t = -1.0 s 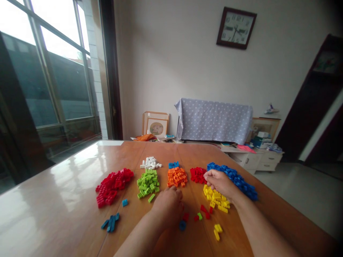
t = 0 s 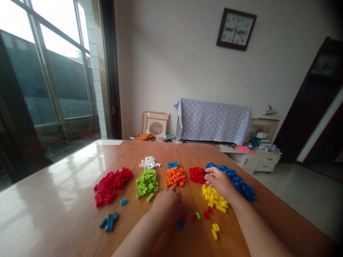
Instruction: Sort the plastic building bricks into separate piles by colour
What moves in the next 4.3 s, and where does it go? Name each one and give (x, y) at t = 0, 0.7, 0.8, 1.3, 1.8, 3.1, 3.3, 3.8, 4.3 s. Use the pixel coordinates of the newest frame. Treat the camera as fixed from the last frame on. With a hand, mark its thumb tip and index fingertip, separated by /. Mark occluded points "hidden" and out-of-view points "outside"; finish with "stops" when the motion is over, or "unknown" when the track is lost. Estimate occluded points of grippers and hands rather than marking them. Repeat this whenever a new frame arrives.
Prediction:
small red brick: (210, 210) (202, 205) (202, 205) (198, 185) hidden hidden hidden hidden hidden
right hand: (206, 175)/(205, 173) (206, 200)/(203, 200) (207, 202)/(203, 201) (200, 187)/(200, 187) (207, 181)/(206, 181) (202, 179)/(197, 172) (203, 178)/(198, 171) (203, 178)/(198, 172) (204, 178)/(200, 174)

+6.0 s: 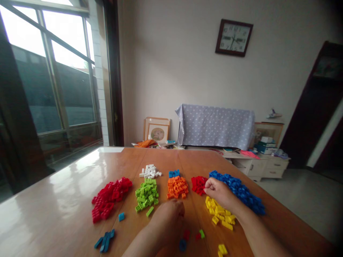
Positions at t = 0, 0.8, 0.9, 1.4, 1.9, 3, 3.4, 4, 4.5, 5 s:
small red brick: (198, 236) (198, 236) (198, 236) (198, 236) (198, 236) (198, 231) (206, 188) hidden hidden hidden
small red brick: (186, 235) (186, 235) (186, 235) (186, 235) (186, 235) hidden hidden hidden (182, 201) (206, 185)
small red brick: hidden (186, 208) (186, 208) (207, 185) hidden hidden hidden hidden hidden hidden
left hand: (177, 218)/(182, 219) (182, 211)/(186, 204) (184, 210)/(187, 203) (182, 207)/(185, 202) (181, 208)/(184, 205) (185, 227)/(188, 226) (191, 237)/(187, 230) (183, 227)/(185, 225) (183, 207)/(181, 201) (176, 210)/(180, 206)
right hand: (206, 190)/(206, 190) (201, 191)/(200, 192) (195, 201)/(194, 202) (207, 185)/(207, 186) (210, 185)/(206, 180) (203, 230)/(202, 229) (207, 189)/(206, 189) (205, 187)/(201, 185) (186, 208)/(181, 205) (207, 187)/(205, 184)

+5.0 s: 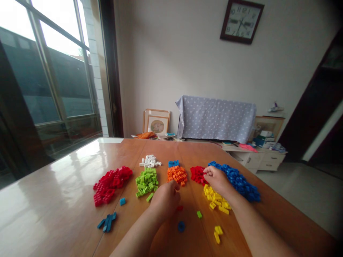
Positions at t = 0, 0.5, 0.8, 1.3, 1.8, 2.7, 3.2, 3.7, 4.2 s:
small red brick: (180, 208) (182, 200) (183, 196) (185, 189) (204, 175) hidden hidden hidden hidden
small lime green brick: (199, 214) (199, 214) (199, 214) (199, 214) (199, 214) (197, 214) (171, 194) (149, 183) hidden
left hand: (175, 196)/(179, 192) (178, 207)/(180, 205) (179, 207)/(180, 207) (187, 191)/(180, 188) (184, 184)/(178, 184) (179, 195)/(181, 193) (139, 163)/(138, 163) (134, 163)/(133, 163) (147, 165)/(146, 164)
right hand: (205, 176)/(203, 173) (206, 173)/(204, 169) (198, 179)/(196, 180) (185, 191)/(183, 191) (206, 176)/(204, 176) (202, 216)/(202, 215) (178, 196)/(179, 196) (153, 182)/(152, 182) (177, 194)/(178, 197)

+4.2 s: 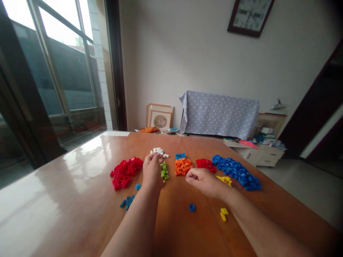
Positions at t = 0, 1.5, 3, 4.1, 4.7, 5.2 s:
round blue brick: (192, 208) (245, 166) hidden hidden hidden hidden
few yellow bricks: (223, 213) (223, 213) (224, 185) hidden hidden hidden
left hand: (161, 154)/(159, 154) (195, 170)/(191, 174) (200, 181)/(198, 185) (198, 185)/(198, 187) (206, 192)/(207, 193) (208, 188)/(209, 191)
right hand: (189, 180)/(189, 183) (248, 164)/(245, 163) (226, 186)/(223, 179) (233, 183)/(229, 181) (231, 184)/(227, 181) (247, 171)/(244, 170)

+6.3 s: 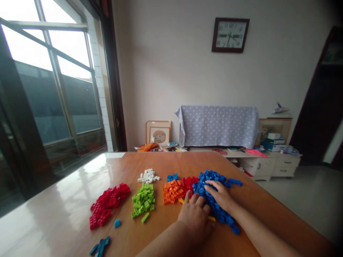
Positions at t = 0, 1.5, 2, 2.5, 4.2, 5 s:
pile of blue bricks: (214, 196) (178, 199) (176, 194) (177, 196) (171, 210) (167, 205)
pile of yellow bricks: (185, 203) (149, 208) (150, 205) hidden (141, 215) (141, 215)
small pile of red bricks: (189, 185) (184, 178) (184, 178) (184, 178) (184, 178) (173, 177)
pile of orange bricks: (173, 191) (162, 182) (157, 184) stops
pile of lime green bricks: (143, 200) (137, 200) (139, 196) (139, 196) (131, 205) (130, 204)
large pile of red bricks: (108, 203) (108, 203) (108, 203) (108, 203) (112, 203) (120, 192)
few light blue bricks: (172, 178) (172, 178) (172, 178) (172, 178) (172, 178) (166, 174)
left hand: (219, 228)/(212, 213) (177, 231)/(182, 208) (175, 213)/(179, 208) unknown
right hand: (207, 186)/(205, 182) (199, 193)/(197, 189) unknown

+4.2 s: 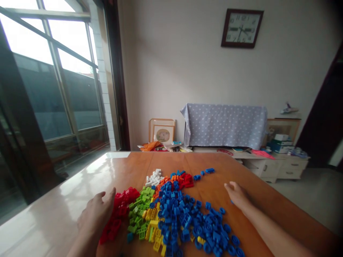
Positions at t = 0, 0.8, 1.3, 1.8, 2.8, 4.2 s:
pile of blue bricks: (185, 218) (178, 210) (185, 217) (186, 215) (184, 213) (188, 216)
pile of yellow bricks: (154, 227) (154, 227) (160, 233) (167, 233) (169, 234) (172, 238)
small pile of red bricks: (183, 181) (185, 181) (188, 196) (188, 200) (191, 207) hidden
pile of orange bricks: (162, 185) (162, 185) (164, 183) (164, 179) (171, 192) (173, 197)
pile of lime green bricks: (140, 211) (141, 211) (146, 224) (149, 239) (151, 240) (153, 249)
large pile of red bricks: (121, 208) (130, 197) (140, 192) (141, 216) (141, 223) (142, 224)
pile of white bricks: (154, 178) (154, 178) (154, 178) (154, 178) (156, 193) (160, 197)
left hand: (117, 191)/(107, 193) (137, 192)/(135, 188) (150, 197)/(147, 188) (159, 197)/(160, 187) (144, 187)/(149, 192) (133, 183)/(140, 188)
right hand: (224, 184)/(225, 183) (182, 167)/(181, 168) (172, 185)/(171, 184) (163, 189)/(159, 193) (154, 190)/(153, 191) (152, 194)/(151, 198)

